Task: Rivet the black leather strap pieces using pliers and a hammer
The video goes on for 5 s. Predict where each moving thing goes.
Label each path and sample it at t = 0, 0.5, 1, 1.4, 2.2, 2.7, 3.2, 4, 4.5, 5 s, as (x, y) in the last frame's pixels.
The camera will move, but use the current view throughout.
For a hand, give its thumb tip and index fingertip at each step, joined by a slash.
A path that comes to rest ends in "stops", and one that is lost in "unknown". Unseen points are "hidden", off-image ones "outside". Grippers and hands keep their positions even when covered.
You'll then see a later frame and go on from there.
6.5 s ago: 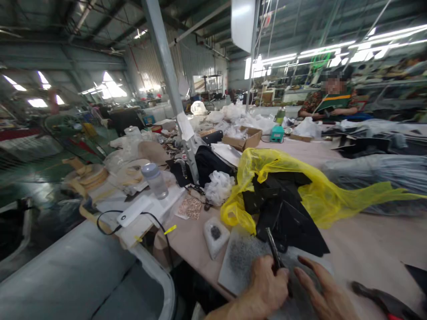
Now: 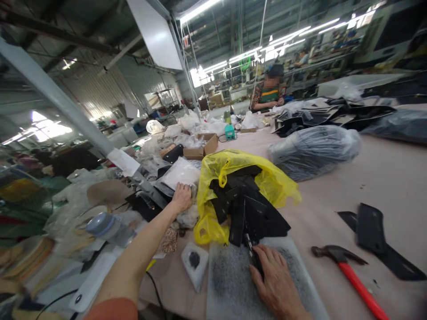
smartphone in a red case: hidden (187, 188) (186, 195) (227, 249) (282, 292) (294, 305) (289, 308) (276, 305) outside outside
left hand: (192, 198)/(189, 192) (186, 199)/(187, 192) (175, 204)/(176, 202) (202, 274)/(207, 265) outside outside outside (247, 314)/(245, 310) (235, 287)/(236, 286) (243, 296)/(243, 297)
right hand: (254, 265)/(251, 250) (254, 266)/(251, 251) (253, 266)/(252, 251) (259, 264)/(239, 252) (293, 282)/(261, 284) (308, 285)/(273, 282) (305, 286)/(266, 291) (307, 297)/(269, 277) (261, 318)/outside (256, 311)/outside

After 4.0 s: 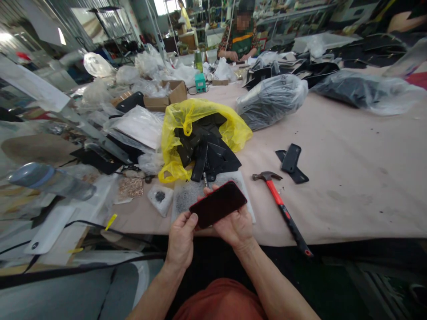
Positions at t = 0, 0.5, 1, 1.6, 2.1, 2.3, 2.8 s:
smartphone in a red case: (218, 204) (202, 230) (203, 235) (201, 232) (199, 233) stops
left hand: (197, 214)/(197, 215) (190, 201)/(191, 202) (195, 205)/(196, 207) (183, 197)/(190, 200) (183, 199)/(191, 202) stops
right hand: (239, 194)/(216, 189) (206, 214)/(184, 221) (205, 214)/(183, 237) (210, 210)/(182, 228) (207, 212)/(182, 228) stops

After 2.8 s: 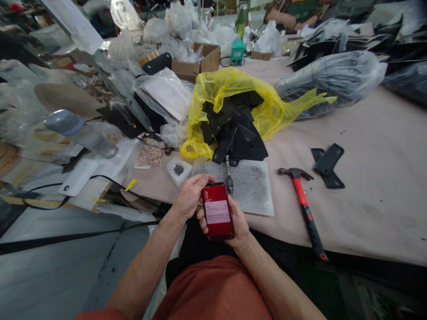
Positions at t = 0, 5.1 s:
right hand: (227, 194)/(201, 202) (231, 174)/(232, 169)

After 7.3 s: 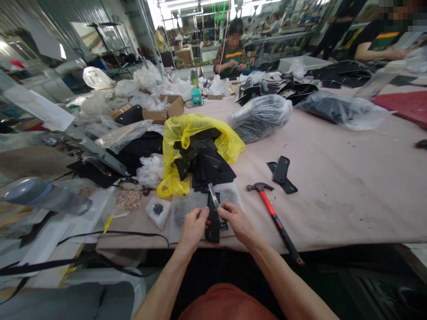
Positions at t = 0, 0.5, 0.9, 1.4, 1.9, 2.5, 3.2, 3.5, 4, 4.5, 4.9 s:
metal punch pliers: (217, 205) (199, 206) (196, 208) (193, 208) (193, 202) (194, 198) (196, 200) (198, 199) (195, 194) (199, 194) (202, 196)
left hand: (209, 209)/(210, 217) (202, 204)/(201, 207) (200, 210)/(197, 207) (197, 208)/(195, 206) (199, 205)/(196, 203) (200, 199)/(197, 198) (203, 207)/(202, 201) (207, 207)/(204, 200) (206, 200)/(203, 194) (209, 199)/(208, 194) (211, 200)/(212, 196)
right hand: (216, 209)/(217, 215) (218, 215)/(216, 211) (222, 246)/(221, 253) (217, 236)/(217, 244) (226, 245)/(226, 256) (215, 218)/(213, 207) (215, 217)/(214, 205) (215, 218)/(215, 204) (213, 223)/(215, 203) unknown

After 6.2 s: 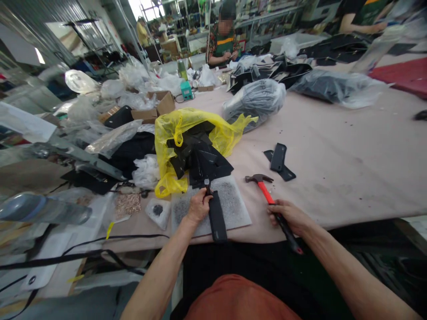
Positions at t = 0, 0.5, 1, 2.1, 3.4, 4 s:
red and black claw hammer: (272, 204) (264, 181) (257, 190) (268, 197) stops
metal punch pliers: (207, 188) (208, 190) (209, 193) (206, 188) (198, 192) (199, 191)
right hand: (267, 208)/(270, 208) (257, 186)/(261, 192) (247, 191)/(257, 199) (217, 243)/(212, 214) (214, 195)/(212, 194) (233, 200)/(235, 202)

